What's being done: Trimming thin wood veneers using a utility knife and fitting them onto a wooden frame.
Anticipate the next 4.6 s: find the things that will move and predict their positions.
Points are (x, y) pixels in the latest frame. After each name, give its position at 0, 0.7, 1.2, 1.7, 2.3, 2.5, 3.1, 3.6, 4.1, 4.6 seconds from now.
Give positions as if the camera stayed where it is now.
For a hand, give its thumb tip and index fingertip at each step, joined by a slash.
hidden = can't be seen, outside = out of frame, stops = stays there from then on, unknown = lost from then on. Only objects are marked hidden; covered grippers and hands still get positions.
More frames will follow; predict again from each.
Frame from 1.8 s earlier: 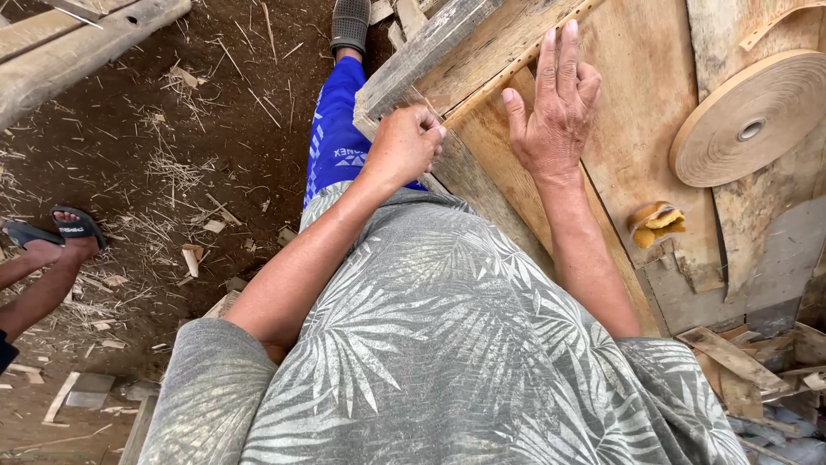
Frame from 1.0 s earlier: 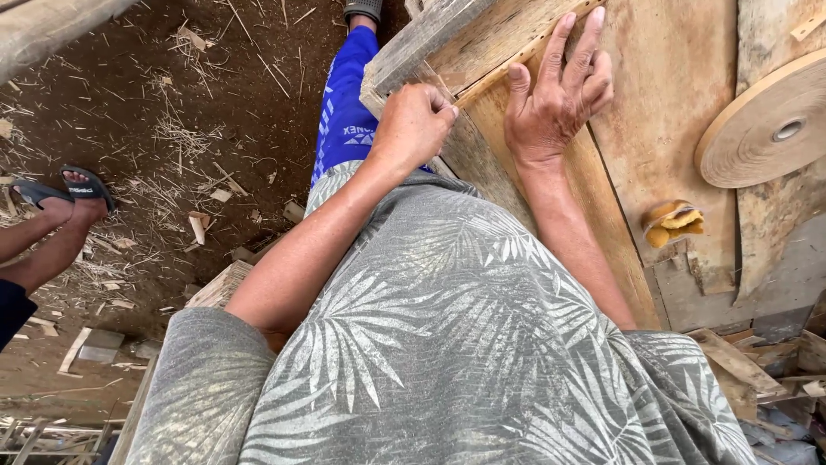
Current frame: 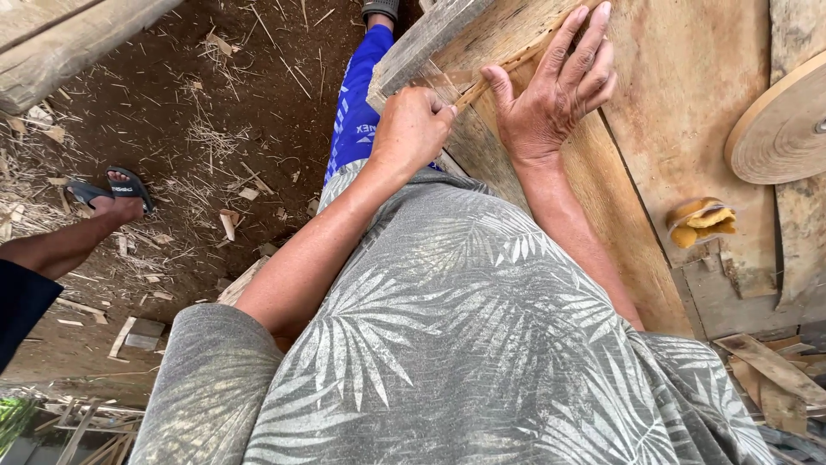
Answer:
narrow strip of brown paper tape: (527, 53) (521, 54) (523, 60) (518, 65) (548, 69) outside stops
left hand: (452, 109)/(440, 134) (443, 108)/(438, 132) (446, 107)/(432, 118) (446, 109)/(430, 116) (434, 101)/(444, 83) (463, 91)/(472, 51) (457, 116)/(439, 24) (454, 121)/(484, 51) (438, 103)/(508, 78) (482, 92)/(489, 91)
right hand: (481, 68)/(582, 16) (481, 73)/(581, 18) (469, 74)/(578, 26) (464, 77)/(570, 29) (452, 85)/(563, 38) (442, 91)/(554, 42) (452, 90)/(569, 29) (480, 57)/outside (521, 32)/outside (515, 34)/outside

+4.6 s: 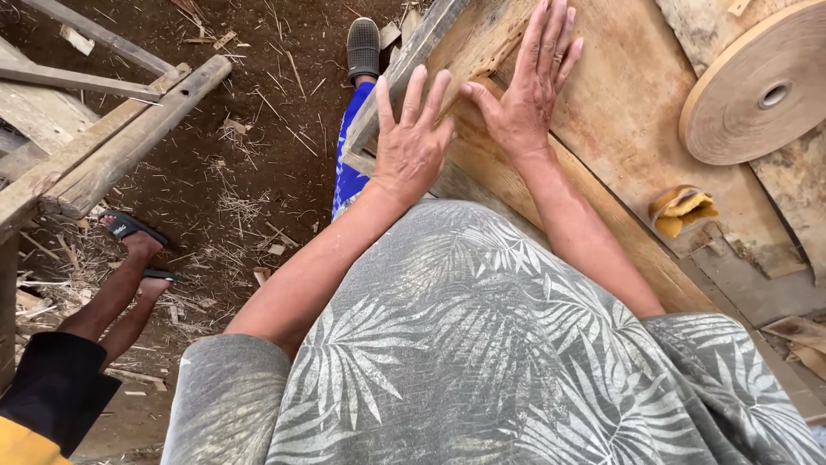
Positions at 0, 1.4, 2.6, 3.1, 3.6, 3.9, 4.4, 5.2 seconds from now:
left hand: (436, 132)/(441, 131) (423, 108)/(483, 62) (528, 36)/outside (559, 7)/outside outside outside outside outside
right hand: (453, 80)/(545, 9) (480, 52)/outside outside outside outside outside outside outside

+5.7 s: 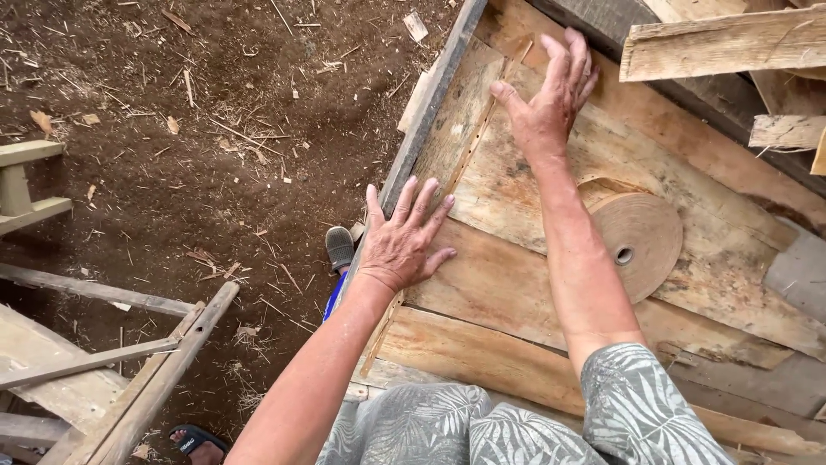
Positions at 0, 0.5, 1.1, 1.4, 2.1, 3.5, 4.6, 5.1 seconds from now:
left hand: (457, 252)/(453, 198) (455, 253)/(451, 196) (455, 253)/(451, 196) (456, 256)/(452, 199) (456, 256)/(454, 200) (372, 284)/(390, 250) (354, 331)/(329, 301) (358, 329)/(331, 300)
right hand: (491, 83)/(543, 39) (509, 57)/(547, 40) (516, 40)/(547, 40) (558, 57)/(578, 32) (502, 79)/(542, 34) (452, 174)/(472, 144) (416, 243)/(444, 221) (375, 308)/(410, 278)

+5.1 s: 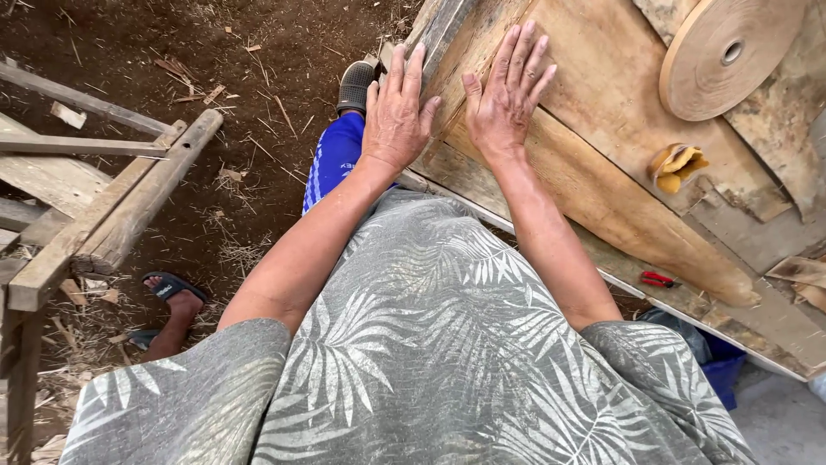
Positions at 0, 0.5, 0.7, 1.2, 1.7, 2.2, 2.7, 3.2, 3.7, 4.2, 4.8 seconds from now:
left hand: (438, 98)/(420, 47) (435, 96)/(420, 49) (434, 94)/(419, 49) (438, 99)/(414, 46) (452, 117)/(413, 42) (456, 126)/(425, 34) (468, 127)/(445, 55) (583, 188)/(600, 145) (581, 185)/(602, 142) (586, 187)/(613, 147) (576, 181)/(589, 133)
right hand: (464, 71)/(516, 31) (437, 106)/(487, 67) (434, 111)/(482, 74) (416, 140)/(459, 100) (409, 172)/(443, 125) (419, 206)/(428, 169) (533, 220)/(537, 207) (623, 241)/(645, 230) (670, 226)/(697, 214) (651, 228)/(690, 214) (649, 239)/(695, 223)

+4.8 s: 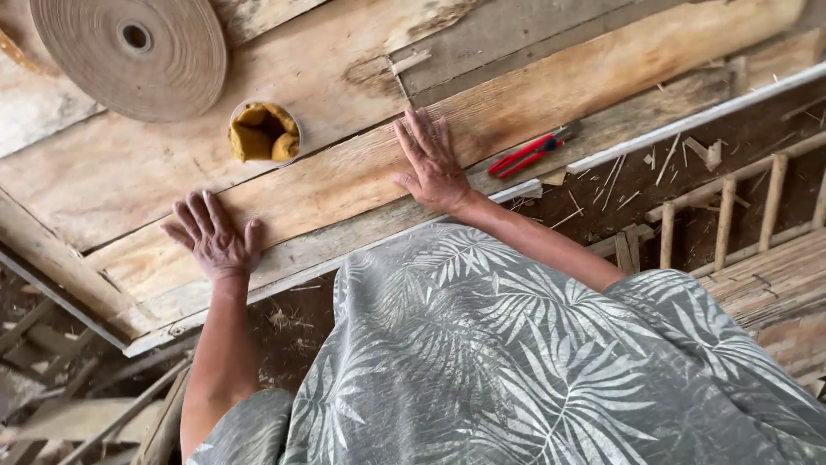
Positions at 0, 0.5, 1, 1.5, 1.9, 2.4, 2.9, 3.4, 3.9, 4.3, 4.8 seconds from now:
long pale veneer strip: (471, 127) (471, 127) (471, 127) (467, 118) (471, 122) (488, 124) (491, 128) (501, 130) (498, 131) (500, 130) (519, 117)
left hand: (257, 219)/(205, 190) (257, 220)/(202, 192) (389, 190)/(353, 159) (521, 84)/(501, 89) (525, 83)/(497, 106) (534, 84)/(502, 112) (518, 92)/(498, 111) (555, 81)/(517, 112) (539, 88)/(498, 117) (529, 92)/(492, 118) (532, 93)/(502, 109)
right hand: (389, 177)/(393, 123) (505, 178)/(515, 152) (677, 103)/(701, 79) (701, 65)/(750, 38) (719, 55)/(730, 44) (756, 30)/(735, 1) (749, 19)/outside (732, 15)/outside (717, 12)/outside outside unknown

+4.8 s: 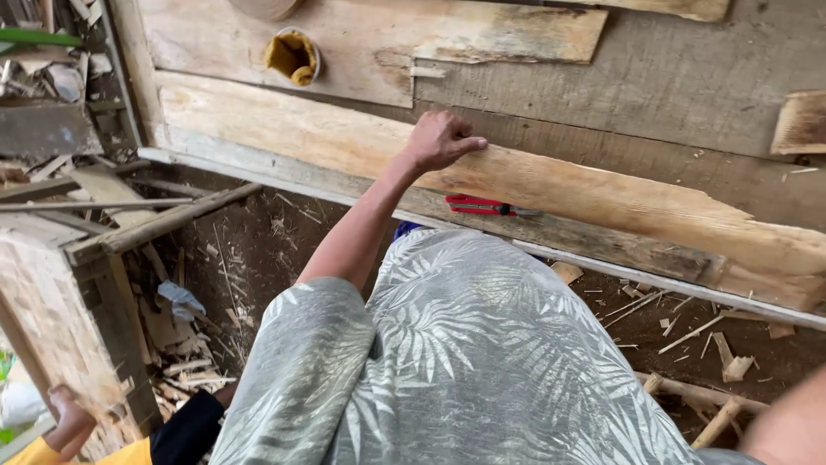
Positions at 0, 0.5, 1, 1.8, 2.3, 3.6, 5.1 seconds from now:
roll of brown paper tape: (265, 6) (265, 6) (265, 6) (265, 6) (265, 6) (265, 6) outside
red utility knife: (485, 207) (485, 207) (467, 200) (513, 143) (513, 146) (510, 144) (545, 115)
long pale veneer strip: (510, 177) (506, 167) (450, 153) stops
left hand: (484, 146)/(462, 146) (484, 139)/(473, 125) (396, 125)/(391, 94) (389, 134)/(385, 94) (381, 131)/(373, 89) (359, 117)/(333, 80) outside

